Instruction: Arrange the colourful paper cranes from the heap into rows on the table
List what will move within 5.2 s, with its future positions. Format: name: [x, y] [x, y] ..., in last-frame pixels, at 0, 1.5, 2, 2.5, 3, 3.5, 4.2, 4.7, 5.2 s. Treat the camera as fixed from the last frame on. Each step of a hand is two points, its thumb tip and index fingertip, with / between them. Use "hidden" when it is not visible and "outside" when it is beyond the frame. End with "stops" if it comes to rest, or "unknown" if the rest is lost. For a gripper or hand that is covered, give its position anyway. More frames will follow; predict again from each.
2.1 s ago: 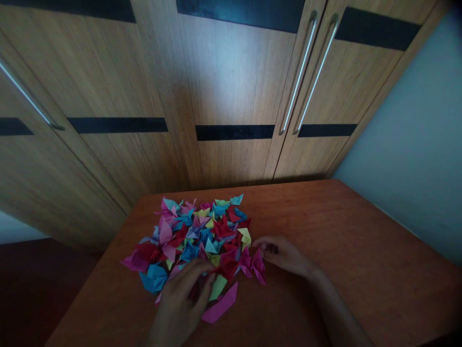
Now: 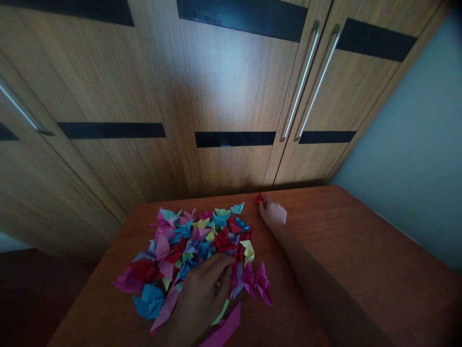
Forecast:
red paper crane: hidden [228, 242] [233, 244] [268, 193] [265, 195] stops
magenta paper crane: hidden [232, 281] [232, 281] hidden hidden hidden hidden [236, 268] [234, 261]
left hand: [227, 271]/[237, 265] [216, 243]/[221, 244] [220, 243]/[227, 239] [228, 278]/[240, 271] [230, 282]/[243, 271] [229, 281]/[242, 272] [233, 283]/[239, 282] [230, 284]/[232, 283] [219, 270]/[227, 263]
right hand: [260, 203]/[264, 205] [256, 231]/[252, 231] [246, 247]/[241, 248] [274, 196]/[275, 198] [268, 198]/[271, 201] [273, 202]/[271, 206] [250, 250]/[243, 242] [263, 243]/[264, 244] [260, 240]/[256, 239]

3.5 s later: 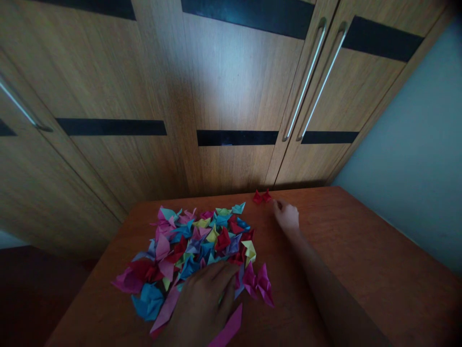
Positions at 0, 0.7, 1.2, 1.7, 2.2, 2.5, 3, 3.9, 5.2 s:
magenta paper crane: hidden hidden [238, 269] [236, 262] [240, 260] [263, 214] [274, 195] stops
left hand: [231, 282]/[244, 273] [234, 284]/[241, 282] [232, 285]/[234, 283] [220, 271]/[229, 264] [227, 263]/[238, 253] [226, 274]/[238, 266] [222, 277]/[237, 271] stops
right hand: [274, 202]/[272, 206] [251, 250]/[244, 242] [264, 243]/[265, 245] [262, 241]/[258, 239] [251, 254]/[247, 255] [274, 220]/[272, 219] [279, 197]/[280, 198] [277, 200]/[281, 202] [269, 201]/[270, 200]

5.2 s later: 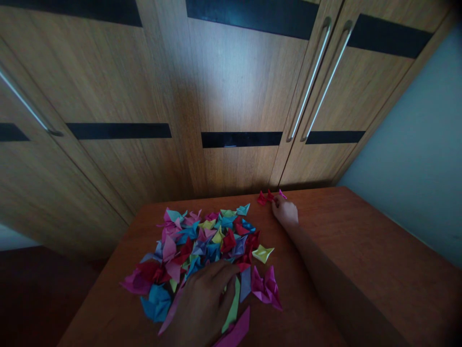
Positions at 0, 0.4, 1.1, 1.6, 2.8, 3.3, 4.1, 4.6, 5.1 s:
magenta paper crane: [258, 282] [258, 282] [258, 282] [258, 282] [258, 282] [258, 282] [255, 271] [259, 240] [293, 194]
left hand: [231, 281]/[245, 275] [230, 280]/[244, 275] [230, 279]/[244, 275] [230, 280]/[244, 276] [230, 279]/[244, 274] [240, 290]/[252, 278] [237, 283]/[248, 267] [233, 262]/[239, 248] [236, 275]/[247, 268]
right hand: [274, 202]/[274, 201] [275, 202]/[275, 202] [266, 207]/[264, 203] [263, 208]/[260, 206] [274, 203]/[277, 206] [276, 219]/[278, 229] [272, 243]/[268, 248] [278, 245]/[271, 243] [298, 198]/[300, 199]

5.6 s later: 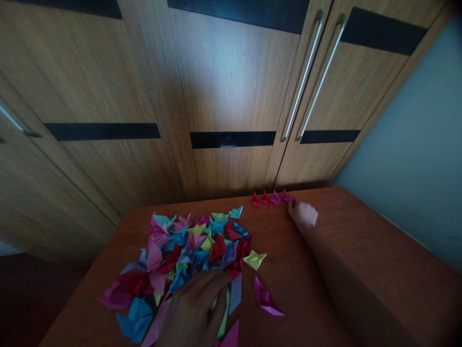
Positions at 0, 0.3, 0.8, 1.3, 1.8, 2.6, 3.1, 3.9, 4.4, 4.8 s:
magenta paper crane: [265, 298] [265, 298] [265, 298] [272, 307] [240, 268] [298, 194] stops
left hand: [223, 290]/[235, 283] [222, 290]/[235, 282] [254, 315]/[267, 302] [255, 299]/[262, 303] [224, 274]/[230, 276] [223, 282]/[232, 285] stops
right hand: [291, 203]/[294, 205] [291, 205]/[296, 206] [278, 230]/[278, 231] [280, 236]/[277, 237] [260, 279]/[249, 264] [303, 199]/[304, 199] [300, 200]/[302, 200] [302, 205]/[306, 199] [300, 201]/[301, 199] [300, 202]/[300, 200]

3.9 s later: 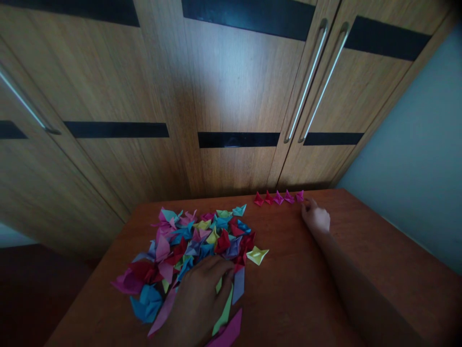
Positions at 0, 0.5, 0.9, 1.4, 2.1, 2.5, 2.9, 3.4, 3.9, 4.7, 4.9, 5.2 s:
blue paper crane: [188, 272] [188, 272] [188, 272] [188, 272] [188, 272] [193, 277] [204, 270] [229, 264] [300, 193] [306, 196] stops
left hand: [228, 273]/[238, 275] [227, 275]/[237, 276] [227, 273]/[238, 274] [226, 274]/[236, 276] [187, 269]/[189, 247] [196, 276]/[203, 260] [211, 269]/[214, 246] [234, 277]/[237, 245] [216, 277]/[229, 262] [218, 279]/[230, 274] [219, 281]/[231, 274] [217, 283]/[231, 269]
right hand: [304, 205]/[308, 200] [302, 200]/[303, 199] [302, 202]/[303, 200] [302, 202]/[302, 199] [300, 210]/[301, 202] [263, 231]/[259, 220] [246, 255]/[239, 244] [247, 263]/[237, 260] [310, 199]/[309, 197] [311, 200]/[315, 201] stops

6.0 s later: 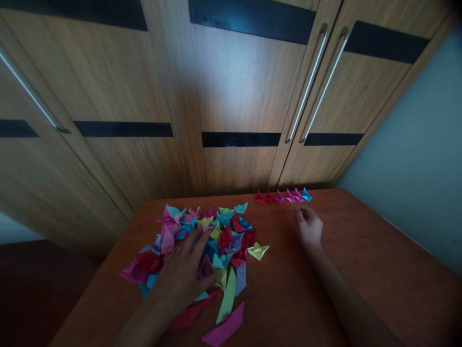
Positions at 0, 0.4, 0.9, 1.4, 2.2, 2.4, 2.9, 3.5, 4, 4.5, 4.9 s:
blue paper crane: hidden hidden hidden [190, 244] [249, 238] [246, 241] [311, 188] [314, 194] stops
left hand: [212, 272]/[211, 230] [214, 256]/[217, 239] [215, 243]/[209, 239] [204, 240]/[198, 243] [249, 225]/[250, 234] [247, 227]/[248, 234] [230, 258]/[231, 268] [228, 256]/[230, 266] [226, 257]/[228, 266] [218, 255]/[220, 238] [227, 240]/[231, 228]
right hand: [298, 210]/[295, 211] [255, 233]/[249, 233] [253, 238]/[246, 236] [251, 238]/[245, 238] [251, 248]/[248, 232] [254, 245]/[246, 241] [317, 196]/[317, 198] [317, 198]/[319, 200] [318, 200]/[321, 201] [294, 211]/[292, 213] [258, 233]/[254, 229]

